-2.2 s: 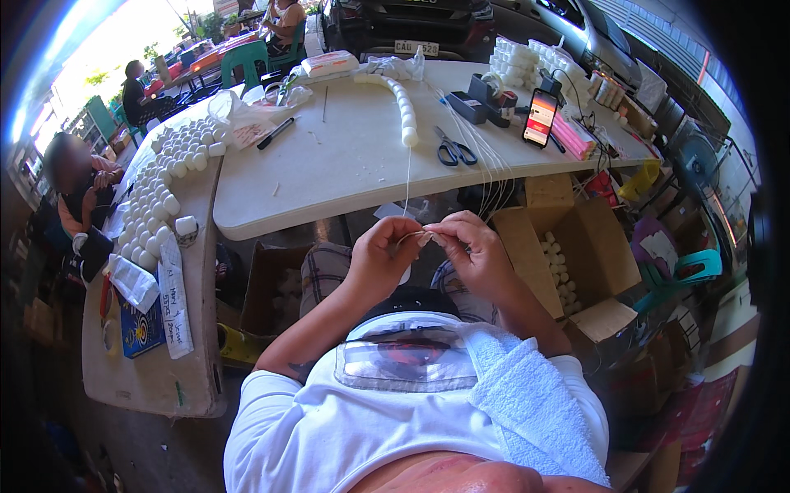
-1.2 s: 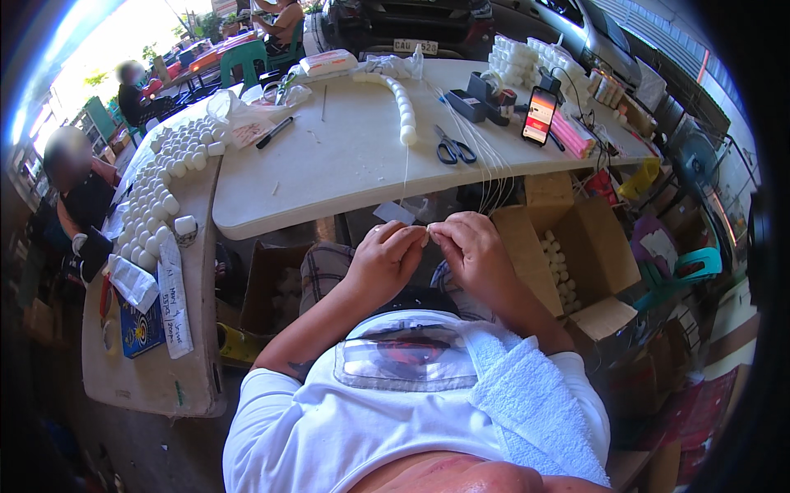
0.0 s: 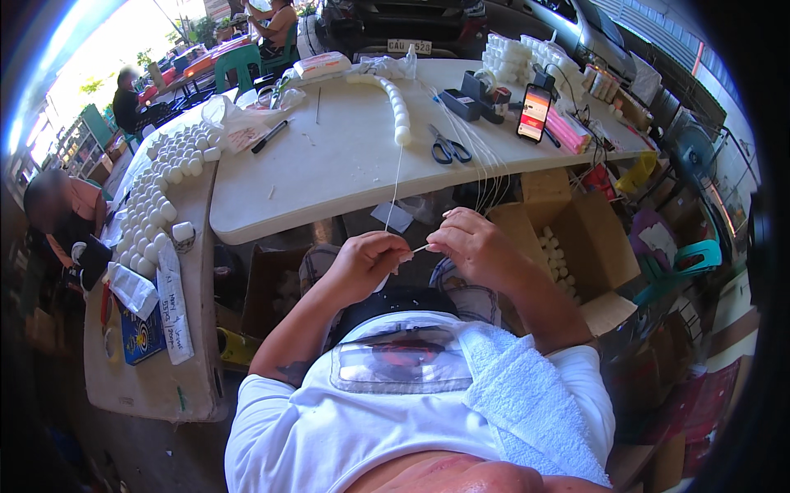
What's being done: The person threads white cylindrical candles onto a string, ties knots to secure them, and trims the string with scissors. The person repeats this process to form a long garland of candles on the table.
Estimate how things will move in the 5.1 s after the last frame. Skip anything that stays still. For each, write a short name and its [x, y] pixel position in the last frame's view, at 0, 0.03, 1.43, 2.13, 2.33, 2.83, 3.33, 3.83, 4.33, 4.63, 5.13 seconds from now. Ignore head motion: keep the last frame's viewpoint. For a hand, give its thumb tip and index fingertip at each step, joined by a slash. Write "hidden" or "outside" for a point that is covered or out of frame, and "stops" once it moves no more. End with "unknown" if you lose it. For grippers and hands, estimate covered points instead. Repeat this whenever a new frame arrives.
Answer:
string of white candles: [397, 104] [397, 103] [387, 102] [362, 106] [370, 105] [379, 102] [383, 102] [395, 96] [413, 95] [406, 88] [387, 90]
dark-handled scissors: [446, 145] [446, 145] [446, 145] [461, 140] [495, 195] [441, 233] [429, 198] [457, 125] stops
white cylindrical candle: [380, 282] [380, 282] [346, 230] [370, 238] [378, 231] [383, 222] [372, 219] [299, 200] [321, 188] [315, 174] [305, 138]
left hand: [399, 255]/[405, 254] [398, 249]/[404, 248] [380, 239]/[367, 212] [390, 244]/[373, 227] [393, 234]/[376, 222] [394, 227]/[383, 217] [384, 222]/[371, 209] [305, 197]/[303, 188] [321, 191]/[322, 171] [317, 178]/[318, 161] [307, 127]/[311, 128]
right hand: [435, 253]/[435, 237] [434, 252]/[434, 233] [410, 188]/[405, 166] [454, 171]/[454, 144] [467, 225]/[487, 167] [402, 244]/[417, 210] [401, 228]/[412, 177] [479, 271]/[449, 268] [307, 330]/[278, 323] [422, 332]/[389, 337] [539, 159]/[516, 126]

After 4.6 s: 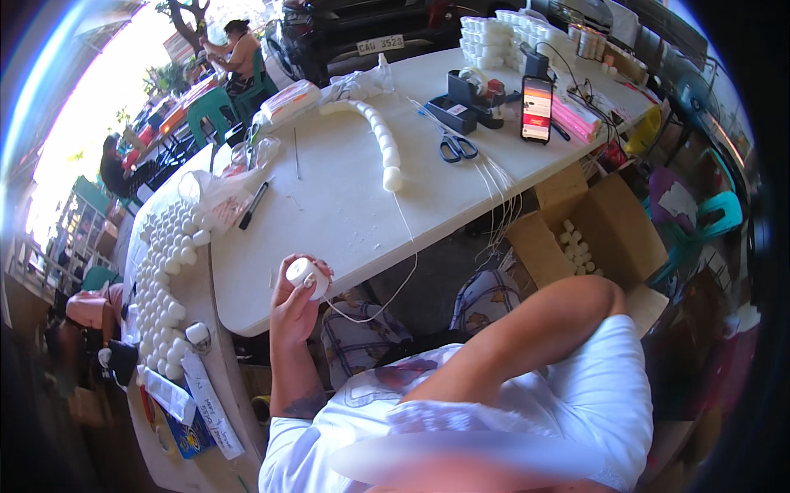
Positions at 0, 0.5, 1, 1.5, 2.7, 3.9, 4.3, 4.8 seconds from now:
string of white candles: [384, 139] [363, 136] [370, 130] [369, 133] [379, 169] [385, 212] [364, 195] [353, 147]
white cylindrical candle: [306, 276] [286, 215] [300, 210] [288, 209] [291, 206] hidden [418, 238] [390, 292]
left hand: [310, 283]/[306, 258] [284, 205]/[290, 199] [311, 207]/[301, 201] [293, 201]/[278, 203] [336, 209]/[315, 191] [327, 153]/[321, 150] [361, 190]/[372, 201] [310, 147]/[298, 134]
right hand: [446, 451]/[416, 460] [574, 318]/[548, 283] [442, 71]/[426, 54] [369, 211]/[362, 192] [361, 226]/[367, 213] [424, 213]/[432, 191] [386, 205]/[388, 225] [367, 260]/[365, 267]

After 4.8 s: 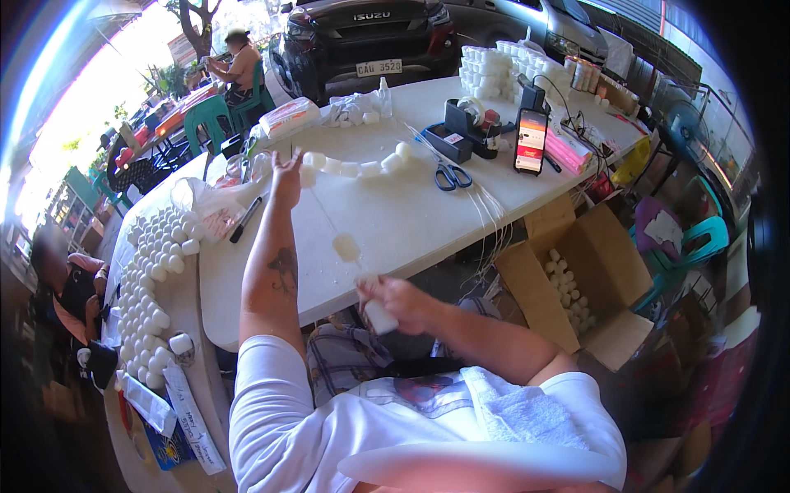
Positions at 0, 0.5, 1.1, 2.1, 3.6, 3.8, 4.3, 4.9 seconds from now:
string of white candles: [351, 169] [344, 161] [343, 163] [314, 178] [325, 180] [332, 169] [330, 171] [347, 174]
dark-handled scissors: [449, 174] [449, 174] [449, 174] [430, 211] [426, 224] [411, 173] stops
white cylindrical candle: [380, 316] [387, 287] [379, 259] [359, 313] [370, 319] [404, 296] hidden hidden
white cylindrical candle: hidden hidden hidden [336, 226] [336, 226] [336, 226] [336, 226] [374, 258]
left hand: [307, 166]/[295, 152] [367, 227]/[381, 242] [341, 210]/[306, 200] [358, 309]/[353, 274] [374, 313]/[357, 272] [383, 291]/[370, 259] [382, 301]/[394, 291] [376, 217]/[370, 195]
right hand: [359, 283]/[356, 289] [369, 259]/[365, 253] [376, 234]/[374, 224] [445, 228]/[442, 204] [426, 240]/[434, 201] [407, 296]/[398, 266] [485, 266]/[486, 245] [411, 349]/[399, 345]

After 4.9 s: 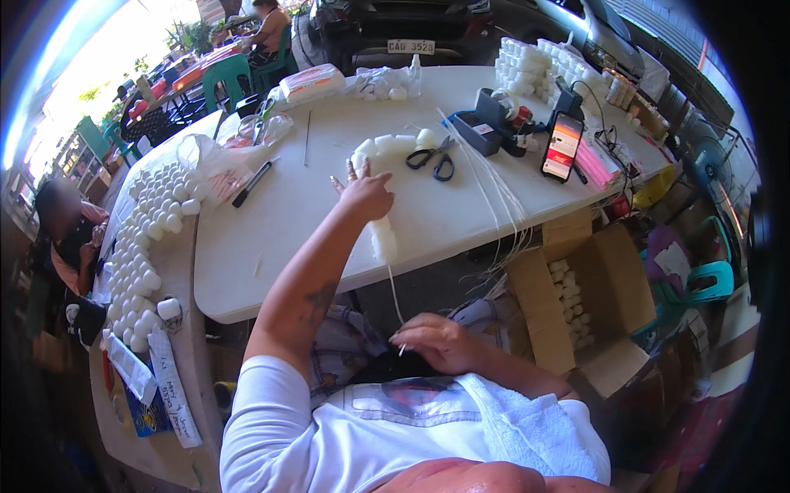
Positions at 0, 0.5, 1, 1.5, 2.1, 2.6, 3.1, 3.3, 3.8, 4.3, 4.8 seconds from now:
string of white candles: [367, 149] [328, 179] [312, 165] [316, 164] [312, 170] [320, 170] [316, 175] [323, 175] [329, 182] stops
white cylindrical candle: [384, 244] [361, 223] [363, 236] hidden hidden [361, 206] [356, 211] [354, 221] stops
left hand: [390, 199]/[387, 174] [326, 156]/[300, 145] [347, 181]/[331, 168] [378, 265]/[387, 241] [364, 221]/[379, 191] [423, 306]/[424, 285] [411, 303]/[409, 290] [433, 324]/[434, 295] [416, 310]/[419, 302] [418, 304]/[417, 299] [418, 300]/[414, 299]
right hand: [409, 347]/[397, 342] [417, 275]/[410, 267] [419, 309]/[412, 304] [438, 265]/[427, 265] [442, 269]/[437, 262] [431, 299]/[430, 292] [417, 304]/[417, 298] [433, 309]/[433, 304] [435, 313]/[435, 309] [426, 316]/[419, 313] [425, 309]/[422, 306]

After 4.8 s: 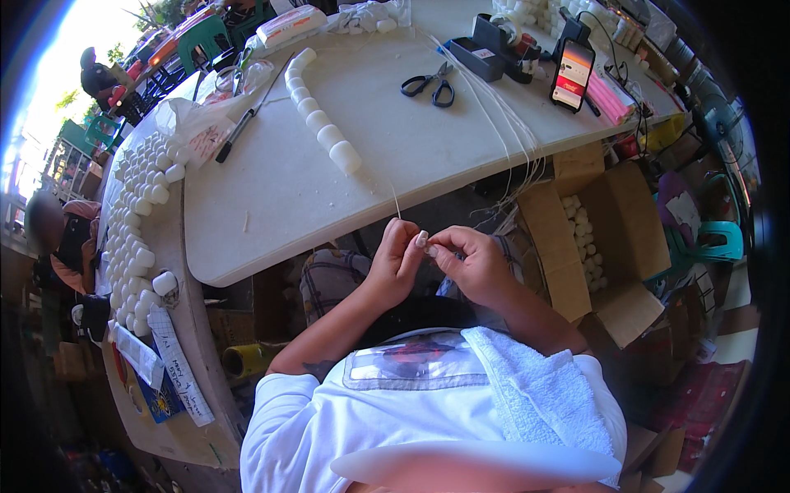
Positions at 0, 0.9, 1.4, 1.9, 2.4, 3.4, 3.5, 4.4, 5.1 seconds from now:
string of white candles: [312, 113] [313, 114] [312, 113] [307, 105] [282, 103] [294, 111] [292, 111] [292, 113] [276, 118]
dark-handled scissors: [433, 83] [433, 83] [433, 83] [433, 83] [434, 98] [420, 162] [423, 159] [469, 218] [410, 235]
white cylindrical candle: [346, 158] [346, 158] [346, 157] [357, 166] [344, 223] [390, 219] [389, 221] [387, 214] [267, 249]
left hand: [425, 239]/[421, 238] [414, 235]/[404, 234] [411, 242]/[402, 239] [352, 175]/[367, 151] [375, 245]/[343, 197] [420, 232]/[398, 197] [414, 230]/[395, 203] [403, 215]/[384, 203] [289, 238]/[283, 215]
right hand: [433, 249]/[430, 245] [433, 253]/[430, 238] [428, 252]/[424, 240] [460, 144]/[458, 136] [411, 125]/[421, 120] [445, 183]/[443, 157] [436, 182]/[430, 154] [411, 251]/[405, 208] [413, 277]/[388, 233]

